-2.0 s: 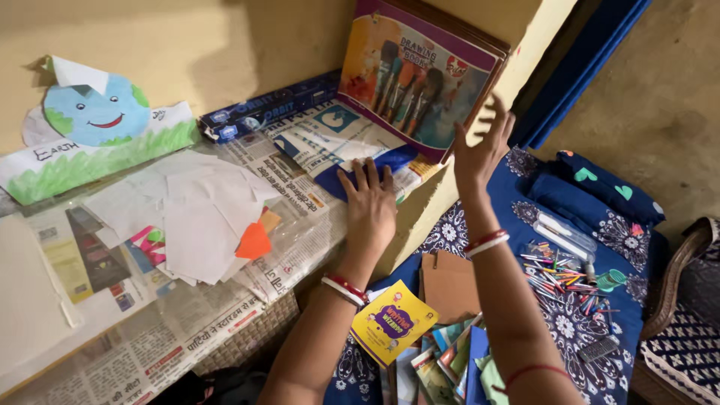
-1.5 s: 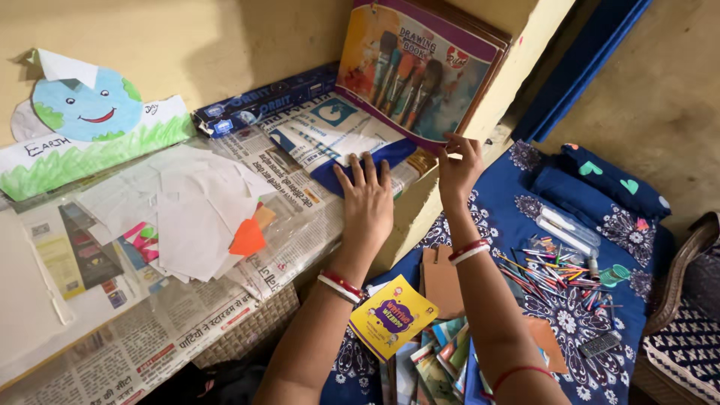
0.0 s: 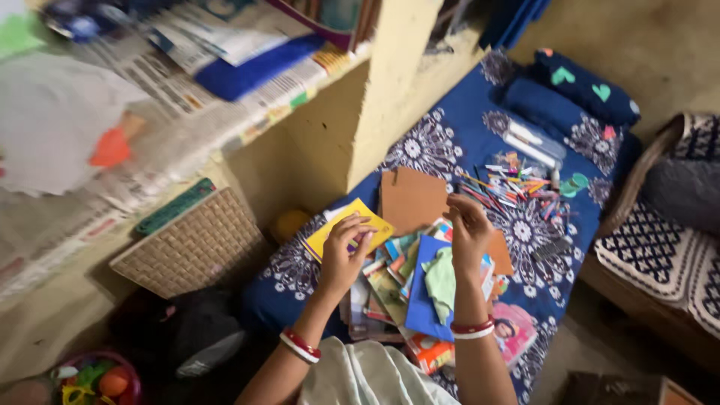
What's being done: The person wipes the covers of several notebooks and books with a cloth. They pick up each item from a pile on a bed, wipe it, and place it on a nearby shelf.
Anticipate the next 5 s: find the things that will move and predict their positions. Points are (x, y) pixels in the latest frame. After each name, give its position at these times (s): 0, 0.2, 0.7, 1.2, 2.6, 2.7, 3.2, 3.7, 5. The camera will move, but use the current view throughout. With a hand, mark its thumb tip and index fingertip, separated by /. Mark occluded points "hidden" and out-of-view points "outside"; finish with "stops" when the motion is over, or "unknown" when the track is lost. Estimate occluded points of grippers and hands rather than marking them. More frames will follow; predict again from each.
yellow Writing Wizards book: (351, 230) (351, 230) (351, 230) (351, 230) (355, 226) (356, 224) (372, 223) (388, 247) (380, 269)
light green cloth: (440, 281) (440, 281) (440, 281) (446, 272) (396, 252) (395, 252) (377, 225) (411, 216) (360, 285)
left hand: (370, 233)/(373, 229) (378, 245)/(379, 242) (384, 239)/(388, 237) (373, 241)/(374, 238) (343, 249)/(339, 240) (343, 252)/(335, 239) (346, 268)/(343, 250) (354, 293)/(353, 270) (336, 260)/(355, 249)
right hand: (454, 207)/(452, 200) (474, 238)/(471, 231) (467, 248)/(464, 241) (439, 259)/(444, 247) (398, 254)/(394, 238) (399, 250)/(396, 234) (379, 250)/(376, 230) (392, 241)/(404, 215) (348, 304)/(346, 265)

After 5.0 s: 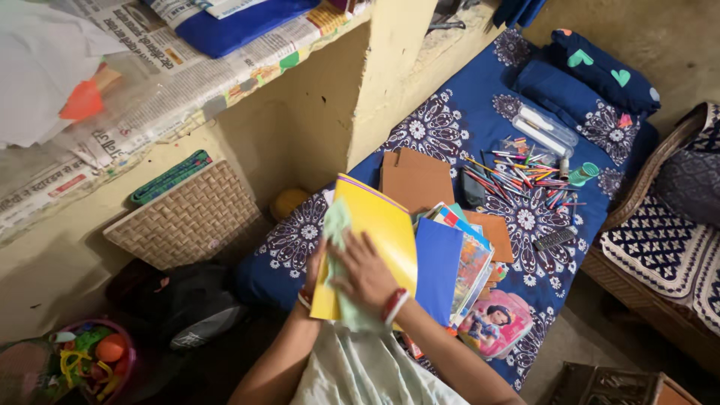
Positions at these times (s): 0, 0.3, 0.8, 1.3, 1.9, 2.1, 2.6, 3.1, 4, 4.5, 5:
yellow Writing Wizards book: (369, 250) (357, 265) (346, 255) (348, 271) (349, 260) (337, 256) (313, 253) (310, 259) stops
light green cloth: (347, 264) (382, 239) (408, 251) (409, 258) (415, 262) (415, 262) (415, 262) (403, 282) (409, 249) (405, 251) (412, 239)
brown paper-covered notebook with label: (416, 187) (416, 187) (416, 187) (416, 187) (416, 187) (416, 187) (416, 187) (416, 187) (416, 187) (417, 179) (401, 157)
left hand: (324, 238)/(344, 229) (324, 241)/(353, 234) (300, 231)/(324, 220) (288, 237)/(316, 235) (281, 251)/(297, 247) (283, 249)/(299, 245) (305, 236)/(321, 233) (340, 217)/(354, 220) (383, 211)/(379, 216) (397, 197)/(394, 192) (376, 187)/(375, 176)
right hand: (332, 282)/(332, 243) (378, 216)/(377, 200) (392, 261)/(415, 229) (385, 269)/(381, 253) (362, 272)/(361, 264) (357, 269)/(363, 248) (378, 253)/(375, 241) (403, 233)/(404, 223) (415, 227)/(413, 216) (410, 232)/(406, 221) (427, 227)/(419, 213)

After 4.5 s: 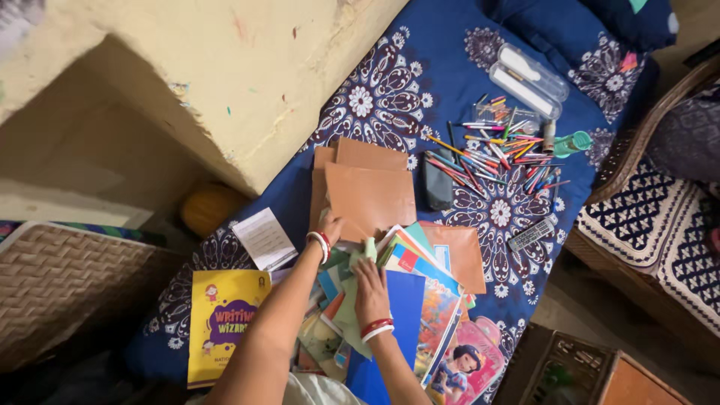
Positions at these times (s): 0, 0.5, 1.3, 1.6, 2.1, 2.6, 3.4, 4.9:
light green cloth: (358, 295) (364, 293) outside outside (372, 398) outside outside outside
brown paper-covered notebook with label: (371, 200) (333, 217) outside outside outside outside outside outside
left hand: (347, 213)/(344, 201) (305, 238)/(303, 217) outside outside outside/(196, 371) outside/(204, 369) outside outside
right hand: (361, 282)/(355, 266) (382, 290)/(371, 272) outside/(218, 404) (280, 396)/(319, 349) (376, 369)/(375, 351) outside outside outside

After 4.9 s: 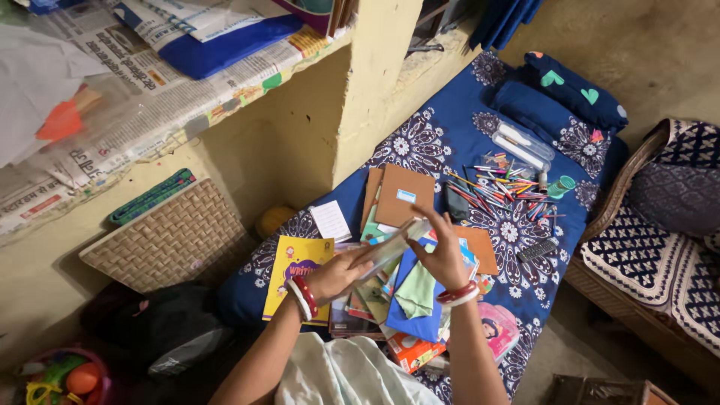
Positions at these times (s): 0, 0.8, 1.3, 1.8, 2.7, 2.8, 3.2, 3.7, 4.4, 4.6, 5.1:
brown paper-covered notebook with label: (380, 252) (389, 227) (416, 47) outside outside outside outside outside stops
left hand: (373, 263)/(383, 247) (343, 203)/(341, 159) (288, 52)/(265, 14) (294, 91)/(266, 25) (290, 97)/(265, 27) (291, 98)/(266, 27) (290, 97)/(264, 27) (279, 85)/(261, 26) (285, 91)/(261, 25) (286, 91)/(259, 24) (302, 79)/(266, 27)
right hand: (407, 240)/(415, 206) (446, 243)/(439, 227) (481, 121)/(493, 110) outside outside outside outside (343, 28)/(348, 25) (336, 48)/(341, 44) (336, 69)/(339, 66) (367, 130)/(369, 127)

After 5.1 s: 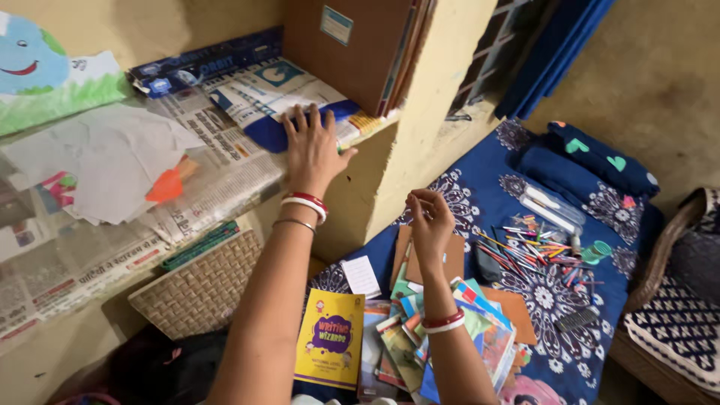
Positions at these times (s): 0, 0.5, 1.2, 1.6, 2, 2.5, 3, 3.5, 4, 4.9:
light green cloth: (457, 345) (457, 345) (457, 345) (457, 345) (456, 339) (444, 304) (440, 297) (440, 300) (447, 307) (408, 308)
brown paper-covered notebook with blue label: (436, 259) (436, 259) (436, 259) (436, 259) (436, 259) (436, 259) (429, 260) (433, 257) (430, 234) (449, 306)
left hand: (353, 151)/(326, 108) (359, 160)/(357, 145) (374, 297)/(377, 299) (392, 296)/(395, 300) (405, 295)/(407, 300) (408, 290)/(404, 292) (404, 280)/(395, 283) (417, 272)/(413, 262) (413, 256)/(410, 247) (394, 341)/(401, 315)
right hand: (412, 197)/(414, 194) (477, 264)/(478, 259) (482, 330)/(483, 323) (464, 328)/(467, 319) (449, 337)/(459, 320) (448, 303)/(449, 288) (446, 294)/(447, 281) (446, 296)/(445, 283) (456, 308)/(456, 293) (394, 339)/(399, 293)

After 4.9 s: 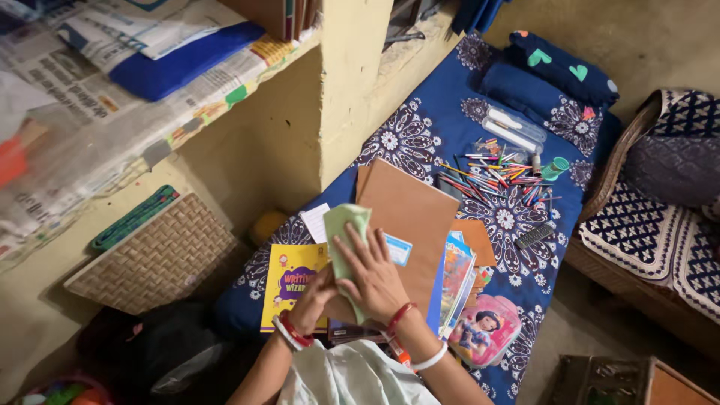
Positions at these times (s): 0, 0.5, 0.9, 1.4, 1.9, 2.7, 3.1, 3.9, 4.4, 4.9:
light green cloth: (347, 250) (425, 225) (409, 275) (417, 295) (377, 270) (305, 283) (360, 246) (406, 283) (406, 311) (406, 311)
brown paper-covered notebook with blue label: (396, 242) (377, 264) (377, 233) (371, 224) (330, 249) (345, 269) (344, 279) (330, 249) (333, 247) (324, 243)
left hand: (342, 282)/(350, 256) (341, 301)/(349, 272) (335, 279)/(337, 250) (320, 269)/(322, 241) (255, 250)/(297, 237) (282, 257)/(320, 248) (304, 268)/(335, 267) (284, 247)/(314, 239) (266, 239)/(301, 227) (238, 221)/(294, 210)
right hand: (338, 281)/(337, 235) (399, 220)/(427, 194) (406, 243)/(424, 227) (408, 260)/(410, 244) (393, 284)/(380, 258) (308, 307)/(299, 266) (357, 231)/(363, 202) (408, 257)/(415, 256) (406, 261)/(404, 241) (420, 266)/(405, 249)

